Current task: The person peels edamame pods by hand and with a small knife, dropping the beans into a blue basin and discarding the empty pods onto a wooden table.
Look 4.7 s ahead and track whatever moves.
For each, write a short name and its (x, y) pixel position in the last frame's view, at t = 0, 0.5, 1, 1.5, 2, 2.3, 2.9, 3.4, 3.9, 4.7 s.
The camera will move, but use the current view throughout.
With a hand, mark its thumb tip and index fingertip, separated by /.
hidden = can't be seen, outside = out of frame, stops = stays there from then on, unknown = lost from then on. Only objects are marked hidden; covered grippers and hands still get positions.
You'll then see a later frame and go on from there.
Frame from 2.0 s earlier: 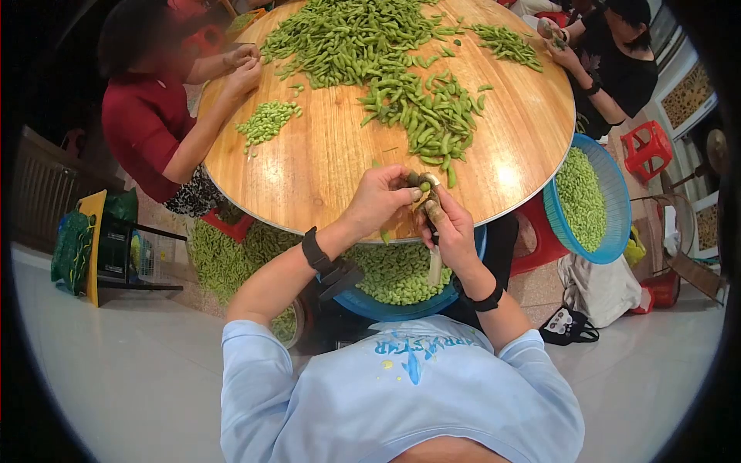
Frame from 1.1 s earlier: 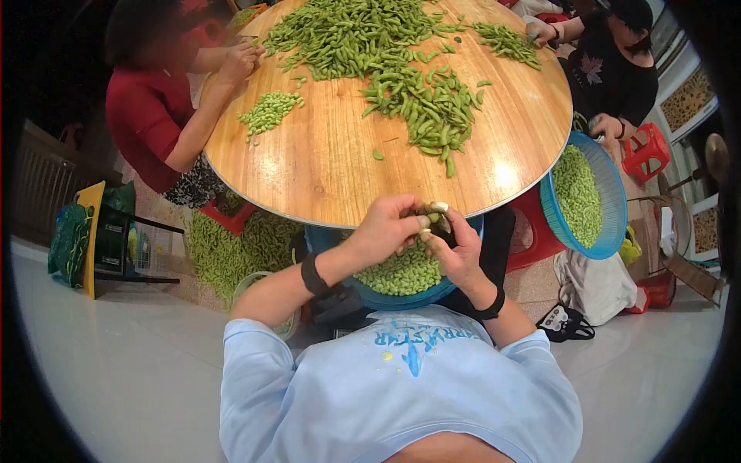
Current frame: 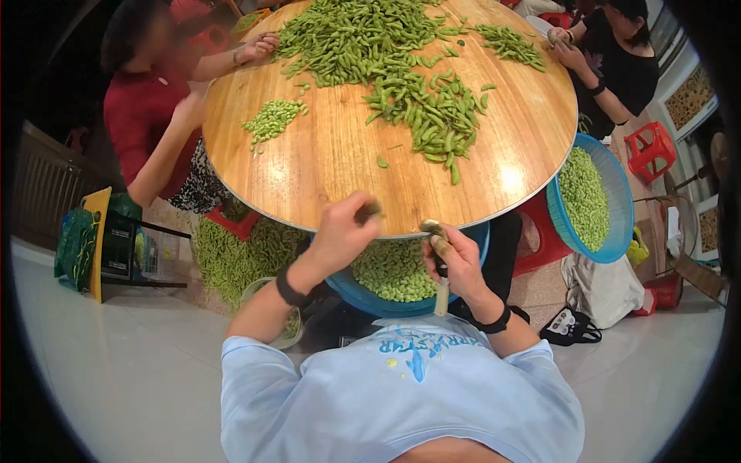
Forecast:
small knife with cream handle: (441, 278) (456, 272) (471, 267) (474, 265) (447, 261) (440, 262) (443, 276) (447, 227) (437, 253) (452, 266)
green edamame pod: (455, 174) (455, 174) (455, 174) (453, 173) (432, 202) (427, 203) (424, 211) (429, 211) (398, 266) hidden
green edamame pod: hidden hidden hidden hidden hidden (415, 189) (415, 189) (415, 189) (415, 189) (437, 207)
left hand: (380, 222)/(379, 213) (380, 161)/(385, 154) (324, 256)/(326, 254) (448, 174)/(458, 165) (425, 204)/(428, 206) (415, 205)/(416, 207) (411, 221)/(417, 210) (415, 221)/(420, 214) (383, 268)/(384, 262) (433, 212)/(430, 206)
right hand: (435, 240)/(422, 230) (452, 234)/(441, 223) (472, 226)/(461, 218) (482, 219)/(469, 206) (443, 218)/(432, 194) (437, 217)/(427, 195) (438, 220)/(425, 209) (431, 221)/(443, 198) (433, 251)/(433, 235) (449, 222)/(436, 207)

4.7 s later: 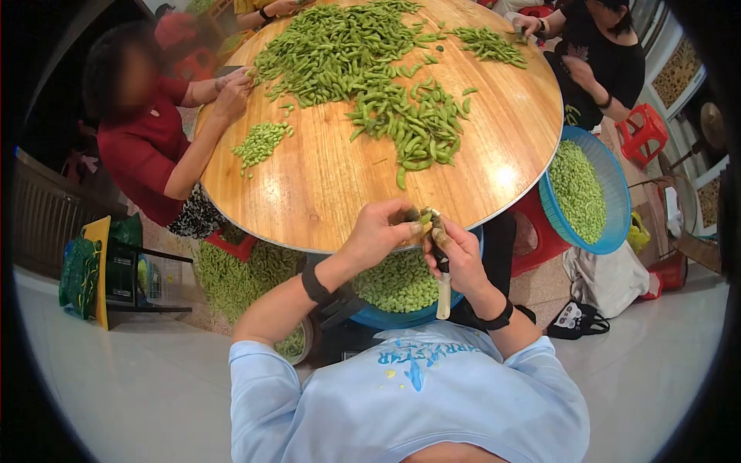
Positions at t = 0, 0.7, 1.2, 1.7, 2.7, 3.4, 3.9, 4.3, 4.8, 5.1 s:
small knife with cream handle: (443, 275) (431, 286) (441, 301) (430, 303) (444, 293) (438, 270) (424, 282) (422, 277) (432, 279) (432, 270)
green edamame pod: (424, 219) (408, 237) (409, 254) (412, 243) hidden hidden hidden hidden hidden hidden
green edamame pod: (401, 178) (401, 178) (401, 178) (401, 178) (401, 178) (397, 202) (402, 221) (400, 224) (408, 227) (410, 236)
left hand: (419, 224)/(416, 218) (400, 236)/(407, 235) (401, 265)/(399, 249) (405, 247)/(410, 242) (332, 284)/(327, 280) (395, 211)/(390, 202) (394, 227)/(389, 217) (392, 227)/(386, 213) (399, 230)/(396, 222) (399, 232)/(400, 230)
right hand: (437, 232)/(423, 218) (418, 245)/(402, 236) (425, 257)/(411, 249) (419, 258)/(407, 237) (422, 265)/(407, 247) (432, 223)/(418, 215) (416, 236)/(400, 220) (413, 237)/(397, 220) (419, 236)/(403, 223) (420, 237)/(410, 232)

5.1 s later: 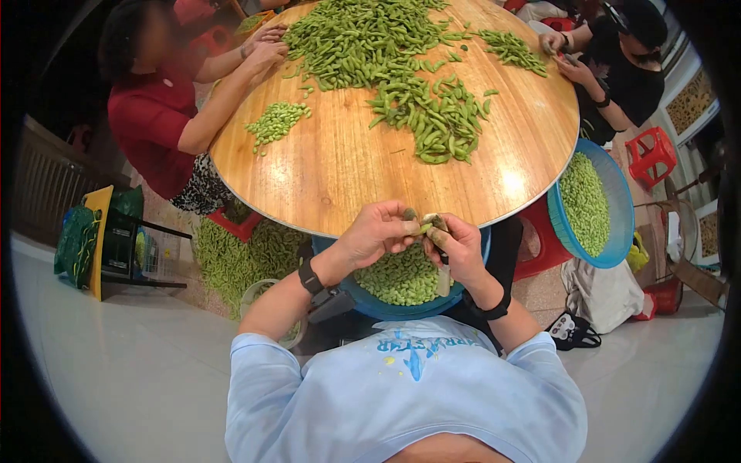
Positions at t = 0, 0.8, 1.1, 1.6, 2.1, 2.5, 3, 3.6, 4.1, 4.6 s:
small knife with cream handle: (443, 264) (436, 273) (436, 271) (440, 281) (441, 279) (440, 276) (433, 249) (444, 299) (442, 293) (451, 272)
green edamame pod: (424, 228) (425, 235) (429, 236) (428, 243) (429, 245) (420, 242) (397, 256) hidden hidden hidden
left hand: (415, 223)/(415, 221) (414, 246)/(415, 233) (421, 249)/(420, 242) (418, 262)/(417, 251) (417, 249)/(420, 248) (409, 248)/(411, 236) (385, 271)/(387, 262) (447, 166)/(457, 151) (395, 158)/(397, 149) (399, 167)/(402, 155)
right hand: (434, 230)/(424, 225) (429, 237)/(425, 231) (432, 238)/(431, 233) (432, 248)/(428, 239) (431, 251)/(430, 239) (426, 248)/(426, 237) (428, 244)/(427, 237) (429, 259)/(423, 264) (430, 254)/(415, 254) (445, 231)/(434, 215)

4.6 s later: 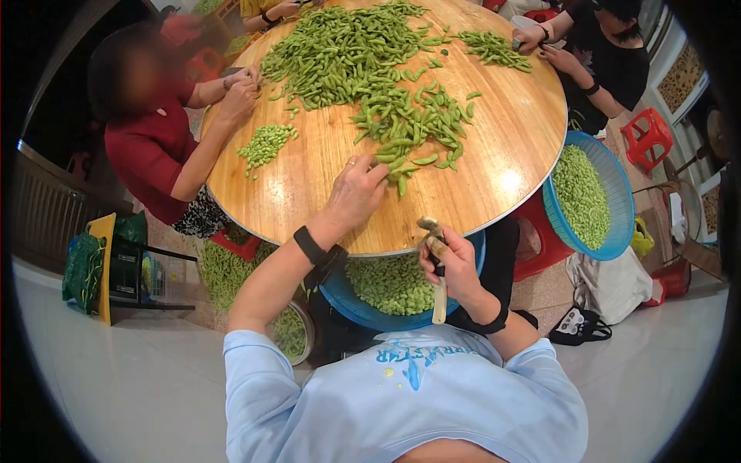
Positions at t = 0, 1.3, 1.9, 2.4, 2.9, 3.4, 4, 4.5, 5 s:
small knife with cream handle: (440, 281) (433, 278) (434, 287) (429, 280) (431, 242) (426, 265) (430, 273) (433, 295) (433, 284)
green edamame pod: (391, 177) (414, 216) (406, 225) (409, 228) (411, 247) (404, 264) (400, 275) hidden hidden
green edamame pod: hidden (381, 182) (381, 182) (381, 182) (381, 182) (381, 182) (381, 182) (387, 181) (413, 227)
left hand: (383, 182)/(385, 169) (398, 216)/(408, 211) (395, 232)/(396, 216) (397, 228)/(402, 232) (404, 250)/(405, 250) (405, 272)/(409, 261) (386, 287)/(392, 273) (380, 184)/(384, 172) (406, 230)/(411, 233)
right hand: (431, 241)/(419, 226) (427, 226)/(412, 222) (424, 231)/(415, 228) (421, 234)/(409, 226) (420, 238)/(420, 218) (419, 264)/(417, 249) (423, 271)/(423, 261) (421, 263)/(408, 261) (426, 242)/(413, 218)

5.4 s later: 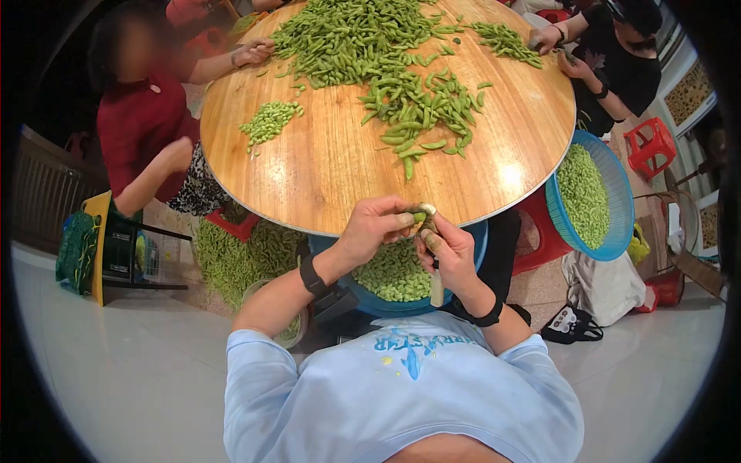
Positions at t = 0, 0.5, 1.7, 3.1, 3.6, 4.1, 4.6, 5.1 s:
small knife with cream handle: (437, 271) (442, 268) (441, 287) (454, 261) (445, 258) (438, 270) (447, 281) (439, 279)
green edamame pod: (418, 216) (427, 233) (420, 232) hidden hidden hidden hidden hidden
green edamame pod: (409, 168) (409, 168) (409, 168) (409, 168) (409, 178) (418, 207) (426, 214) (417, 217)
left hand: (410, 214)/(416, 213) (416, 231)/(417, 225) (413, 239)/(417, 240) (393, 194)/(390, 185) (399, 185)/(394, 182) (411, 213)/(413, 207) (415, 229)/(418, 222) (405, 222)/(406, 224)
right hand: (427, 236)/(419, 208) (428, 239)/(427, 221) (434, 245)/(416, 223) (449, 220)/(442, 213) (444, 213)/(429, 196) (433, 224)/(415, 202) (441, 225)/(424, 212) (434, 226)/(417, 214)

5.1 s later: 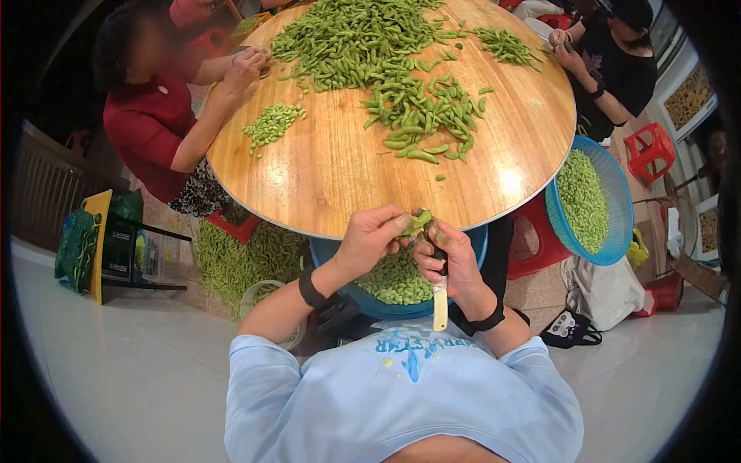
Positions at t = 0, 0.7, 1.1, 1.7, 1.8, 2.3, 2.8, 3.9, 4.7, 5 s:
small knife with cream handle: (440, 282) (435, 244) (431, 259) (448, 275) (453, 277) (446, 288) (451, 286) (442, 266) (444, 277) (435, 274)
green edamame pod: (419, 221) (420, 240) (412, 254) (419, 272) (423, 264) hidden hidden hidden hidden hidden
small edamame pod piece: (440, 177) (440, 177) (440, 177) (440, 177) (440, 177) (447, 191) hidden hidden hidden hidden
green edamame pod: (423, 156) (423, 156) (423, 156) (423, 156) (423, 156) (423, 156) (423, 156) (417, 201) (416, 215) (421, 211)
left hand: (407, 226)/(408, 228) (414, 249)/(416, 242) (403, 259)/(407, 252) (420, 278)/(427, 260) (417, 271)/(423, 254) (450, 200)/(451, 187) (298, 270)/(296, 262) (406, 201)/(412, 207) stops
right hand: (435, 230)/(418, 218) (425, 246)/(428, 230) (422, 260)/(427, 251) (434, 268)/(437, 256) (436, 263)/(437, 255) (424, 283)/(421, 276) (434, 272)/(430, 267) (439, 217)/(424, 202) (440, 227)/(426, 219) (433, 226)/(418, 216)

